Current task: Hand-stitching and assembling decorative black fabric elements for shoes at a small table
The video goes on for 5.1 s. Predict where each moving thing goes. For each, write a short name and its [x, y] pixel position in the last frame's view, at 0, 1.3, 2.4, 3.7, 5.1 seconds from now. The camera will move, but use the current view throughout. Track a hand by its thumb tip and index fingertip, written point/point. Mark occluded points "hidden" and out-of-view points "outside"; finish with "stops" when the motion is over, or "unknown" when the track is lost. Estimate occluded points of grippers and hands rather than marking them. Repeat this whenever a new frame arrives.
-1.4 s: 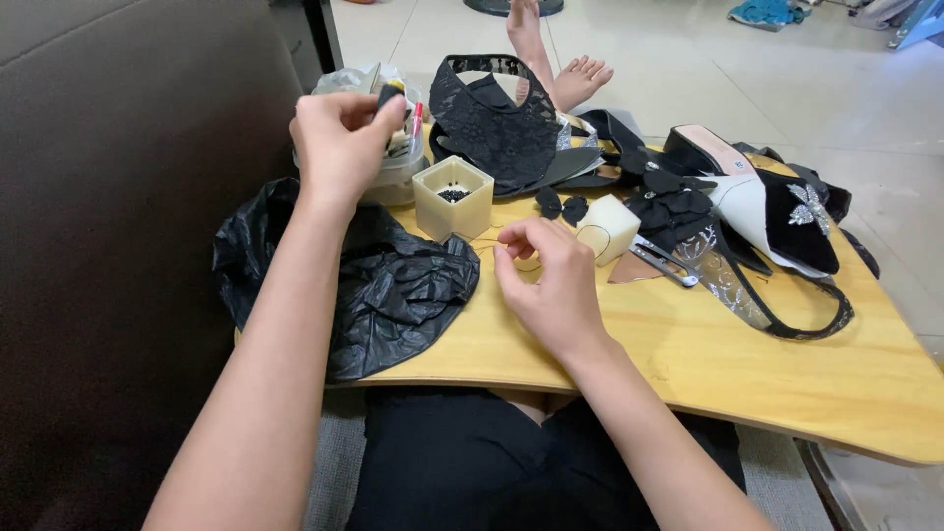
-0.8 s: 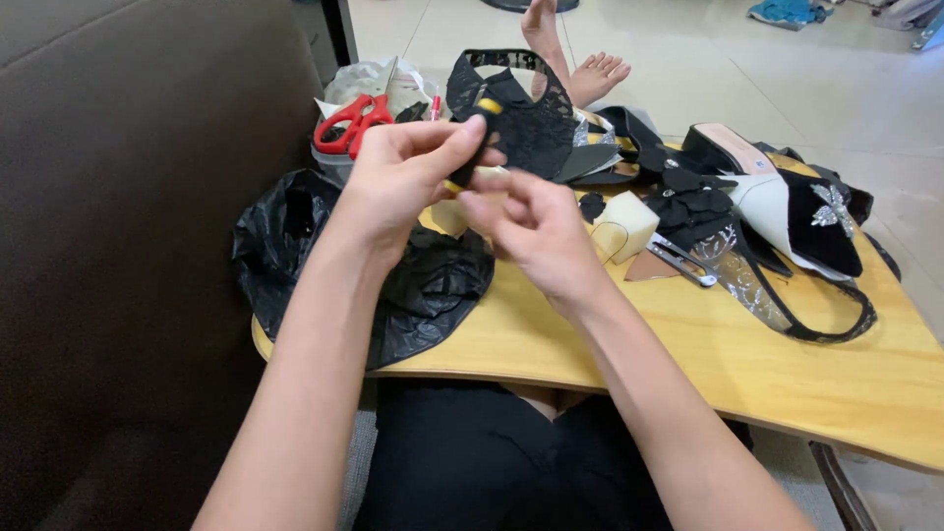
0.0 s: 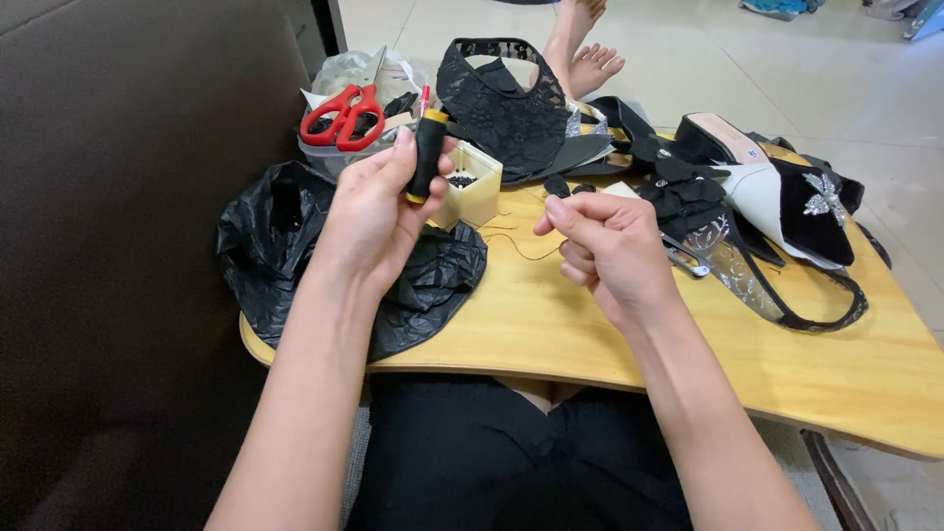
black thread spool with yellow core: [426, 156] [477, 192] [534, 260] [522, 225] [491, 228]
needle with black thread: [531, 254] [524, 252] [564, 238] [546, 253] [541, 254]
left hand: [404, 126]/[444, 139] [455, 168]/[500, 167] [544, 278]/[550, 243] [507, 212]/[512, 213] [507, 208]/[510, 226]
right hand: [548, 201]/[538, 225] [527, 203]/[520, 224] [565, 200]/[560, 215] [543, 214]/[542, 222] [558, 191]/[557, 217]

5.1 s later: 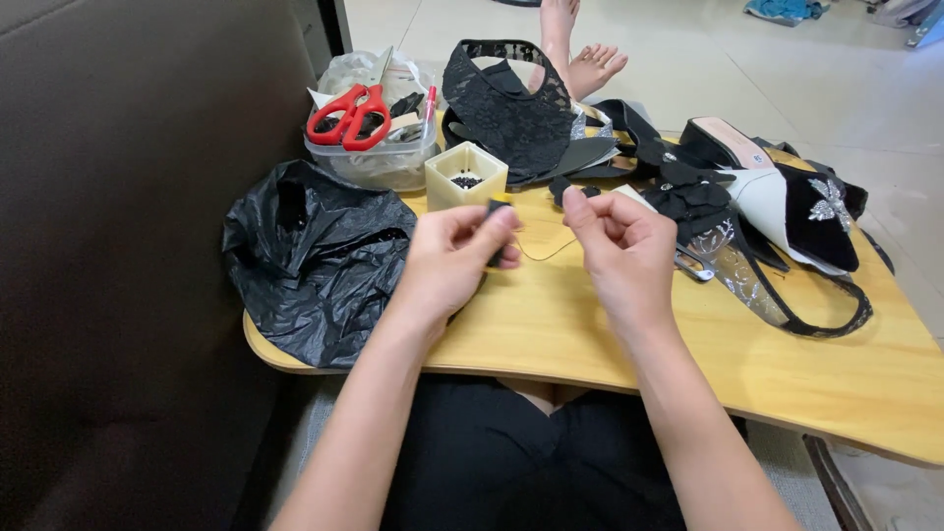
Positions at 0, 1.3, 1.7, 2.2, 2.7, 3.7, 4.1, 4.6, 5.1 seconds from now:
black thread spool with yellow core: [499, 229] [438, 102] [431, 112] [444, 117] hidden hidden hidden hidden hidden
cream square cup of black beads: [466, 178] [466, 178] [466, 178] [466, 178] [489, 176] [498, 193] stops
needle with black thread: [549, 255] [534, 252] stops
left hand: [516, 209]/[517, 227] [439, 116]/[420, 112] [434, 120]/[409, 109] [454, 120]/[431, 98] [463, 161]/[456, 170] [440, 131]/[446, 123] [437, 154]/[439, 141] [454, 173]/[471, 155] [471, 165]/[461, 152]
right hand: [566, 193]/[565, 218] [548, 229]/[553, 251] [546, 232]/[551, 254] [545, 235]/[551, 256] [546, 238]/[545, 255] [549, 242]/[552, 263] stops

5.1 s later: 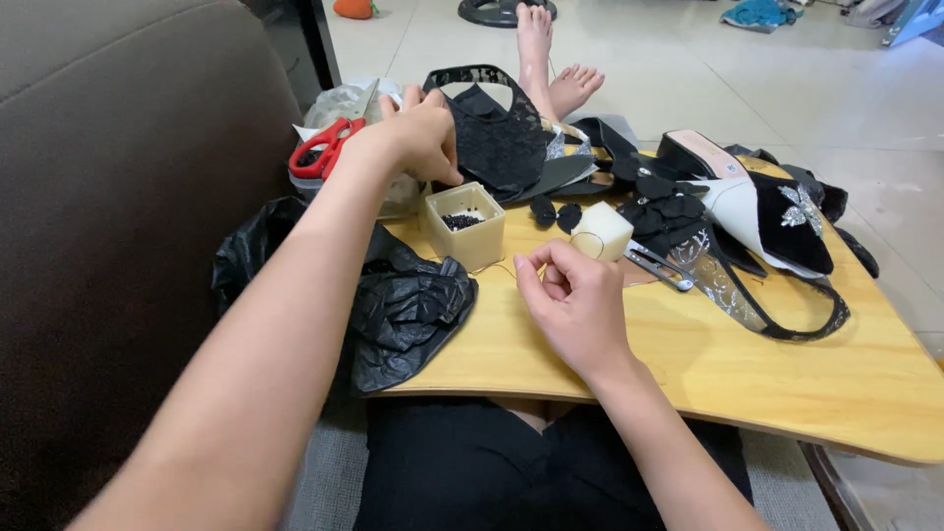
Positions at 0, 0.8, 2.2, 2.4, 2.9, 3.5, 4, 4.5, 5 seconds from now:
cream square cup of black beads: [465, 226] [465, 226] [424, 205] [423, 204] [421, 208] [373, 230] stops
cream wax block: [602, 232] [602, 232] [602, 232] [602, 232] [602, 232] [602, 232] [591, 237] [588, 234] [644, 213]
needle with black thread: [509, 270] [508, 271] [502, 262] [504, 262] [524, 271] [582, 247] [584, 245] [582, 244] [562, 231]
left hand: [451, 185]/[440, 173] [406, 136]/[370, 143] [433, 228]/[418, 221] [447, 218]/[424, 213] [462, 198]/[422, 190] [536, 242]/[542, 226] [574, 265]/[562, 265] [566, 251]/[564, 256] [561, 229]/[555, 240]
right hand: [523, 263]/[527, 284] [521, 264]/[524, 283] [517, 263]/[518, 279] [515, 263]/[519, 279] [552, 244]/[550, 254] [635, 249]/[631, 207] [594, 268]/[629, 210] [593, 252]/[626, 205] [657, 229]/[700, 193]

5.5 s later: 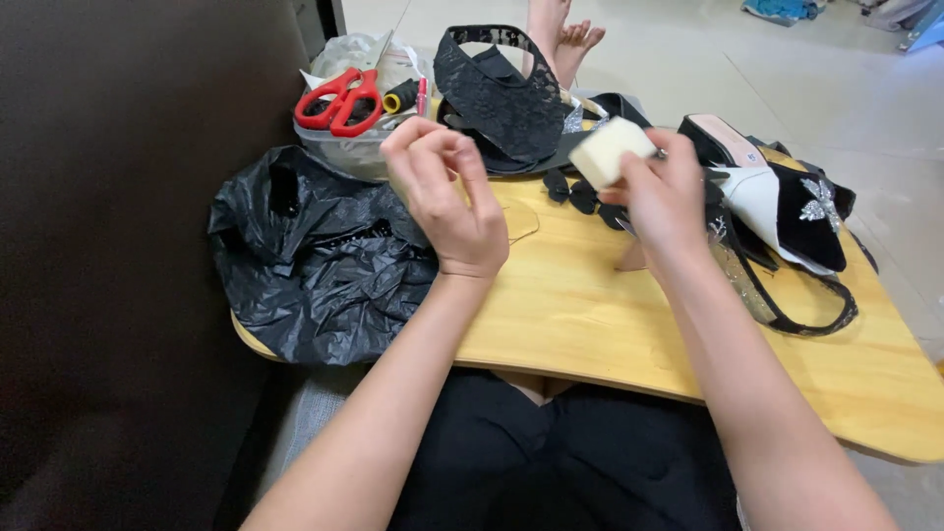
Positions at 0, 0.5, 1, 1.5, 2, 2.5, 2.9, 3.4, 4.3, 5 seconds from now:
cream wax block: [612, 152] [518, 184] stops
needle with black thread: [524, 229] [519, 231] [526, 231] [529, 231] [542, 163] [544, 156] [539, 152] [558, 169] [556, 171] [593, 178]
left hand: [465, 136]/[470, 145] [461, 136]/[466, 147] [477, 146]/[478, 144] [480, 152]/[481, 145] [529, 157]/[525, 173] [541, 172]/[538, 181] [533, 162]/[531, 176] [552, 170]/[549, 180] [559, 181]/[557, 186] [556, 162]/[570, 179]
right hand: [635, 154]/[650, 133] [537, 135]/[533, 147] [690, 100]/[645, 84] [643, 127]/[624, 115] [562, 189]/[583, 154] [599, 175]/[590, 193] [586, 175]/[599, 130] [597, 168]/[607, 146] [552, 171]/[561, 162] [601, 156]/[598, 155]

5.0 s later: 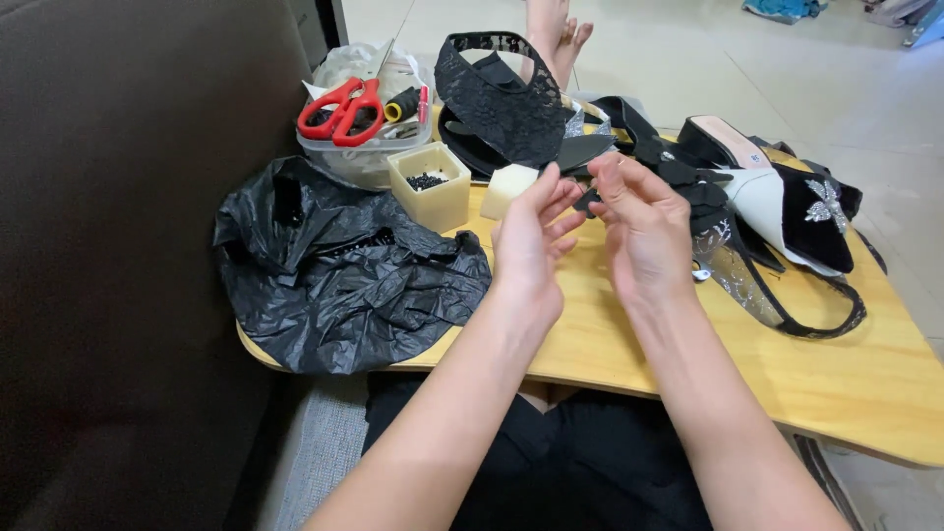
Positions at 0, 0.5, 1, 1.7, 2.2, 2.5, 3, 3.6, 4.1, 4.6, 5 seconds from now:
needle with black thread: [594, 183] [622, 174] [617, 208] [543, 194] [553, 238] [571, 222] [525, 181] [510, 190] [502, 206] [489, 230] [561, 222]
left hand: [557, 168]/[572, 184] [654, 254]/[608, 180] [520, 194]/[524, 222] [465, 189]/[462, 205] [518, 179]/[523, 193] [481, 192]/[485, 205] [387, 201]/[389, 226] [399, 200]/[399, 214] [471, 173]/[470, 192] [489, 217]/[491, 232] [435, 194]/[427, 208]
right hand: [603, 160]/[599, 159] [647, 134]/[634, 145] [728, 134]/[708, 149] [640, 161]/[635, 153] [542, 187]/[540, 199] [601, 155]/[596, 168] [665, 155]/[655, 169] [608, 171]/[620, 155] [512, 208]/[507, 212] [482, 244]/[479, 227] [566, 181]/[551, 202]

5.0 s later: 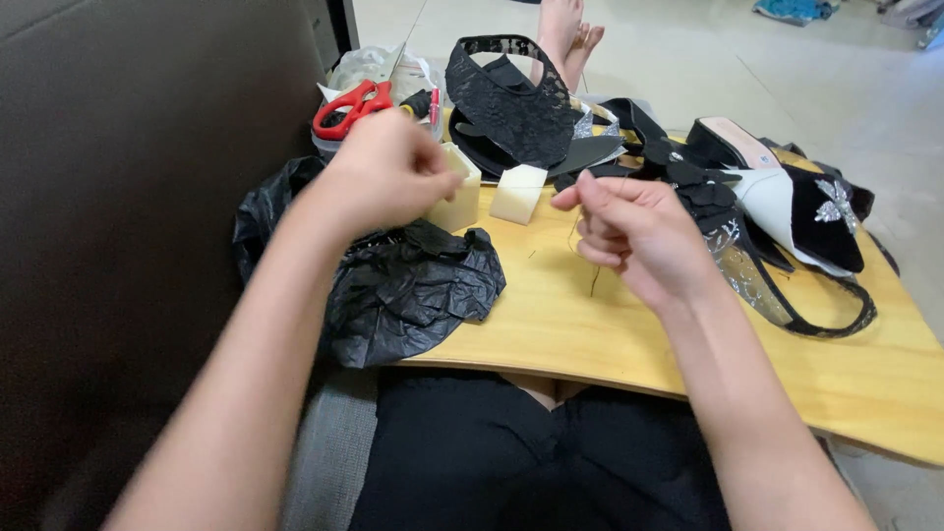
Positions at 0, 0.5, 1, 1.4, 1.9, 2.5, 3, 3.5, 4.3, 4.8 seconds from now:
needle with black thread: [568, 218] [605, 256] [595, 234] [593, 246] [596, 247] [593, 246] [582, 243] [571, 242] [549, 239] [529, 248]
left hand: [444, 191]/[436, 204] [518, 202]/[496, 190] [495, 240]/[473, 232] [462, 272]/[444, 262] [484, 289]/[459, 277] [474, 270]/[458, 260] [449, 252]/[438, 240] [496, 228]/[511, 228] [533, 226]/[516, 223] [443, 239]/[430, 235]
right hand: [572, 179]/[558, 199] [618, 201]/[608, 222] [603, 217]/[597, 236] [601, 230]/[597, 248] [603, 225]/[598, 245] [603, 228]/[599, 248] [653, 213]/[695, 175] [509, 225]/[497, 224] [559, 250]/[554, 254] [552, 262]/[549, 267]

